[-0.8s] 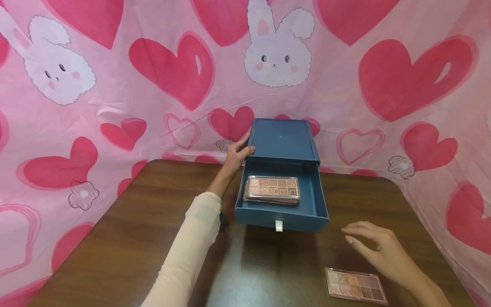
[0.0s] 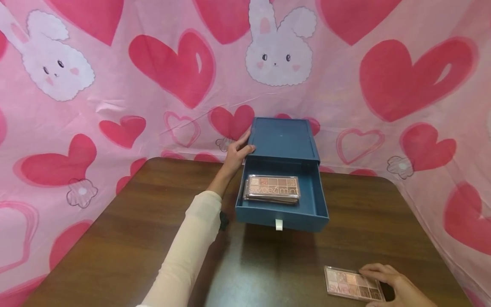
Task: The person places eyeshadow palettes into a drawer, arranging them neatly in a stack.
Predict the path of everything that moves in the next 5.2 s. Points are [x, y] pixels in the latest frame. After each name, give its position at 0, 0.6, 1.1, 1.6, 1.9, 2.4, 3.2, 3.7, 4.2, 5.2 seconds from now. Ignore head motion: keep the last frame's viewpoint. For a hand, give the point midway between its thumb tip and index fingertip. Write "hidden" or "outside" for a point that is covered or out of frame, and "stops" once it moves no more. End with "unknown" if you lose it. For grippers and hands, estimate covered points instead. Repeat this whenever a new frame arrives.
pink eyeshadow palette: [354, 284] [354, 285] [353, 282] [352, 272] [356, 260] [364, 236] [357, 204] [321, 189] [288, 184] [276, 184]
right hand: [365, 291] [366, 292] [366, 291] [368, 282] [372, 270] [381, 246] [376, 213] [335, 194] [302, 188] [291, 187]

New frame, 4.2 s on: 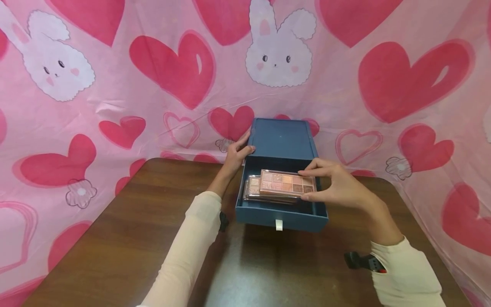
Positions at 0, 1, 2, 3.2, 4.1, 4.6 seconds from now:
pink eyeshadow palette: [288, 184] [276, 185] [276, 185] [276, 185] [276, 185] hidden
blue drawer with white pull tab: [282, 206] [282, 206] [282, 206] [282, 207] [282, 186] [282, 171]
right hand: [302, 188] [291, 187] [282, 250] [271, 227] [271, 196] [272, 176]

